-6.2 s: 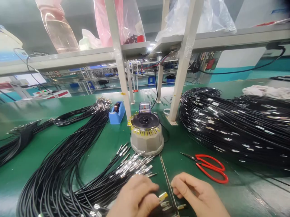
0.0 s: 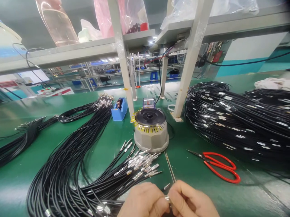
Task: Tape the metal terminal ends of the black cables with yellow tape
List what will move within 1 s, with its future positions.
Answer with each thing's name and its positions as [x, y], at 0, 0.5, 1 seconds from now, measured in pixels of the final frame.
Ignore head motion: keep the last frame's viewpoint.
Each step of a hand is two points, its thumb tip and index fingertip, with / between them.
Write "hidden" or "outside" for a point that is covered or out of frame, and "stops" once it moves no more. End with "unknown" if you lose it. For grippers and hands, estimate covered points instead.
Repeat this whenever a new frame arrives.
black cable with metal terminal: [166, 200] [161, 208] hidden
left hand: [168, 202]/[160, 216] [150, 204]/[145, 207] [132, 190]/[138, 189]

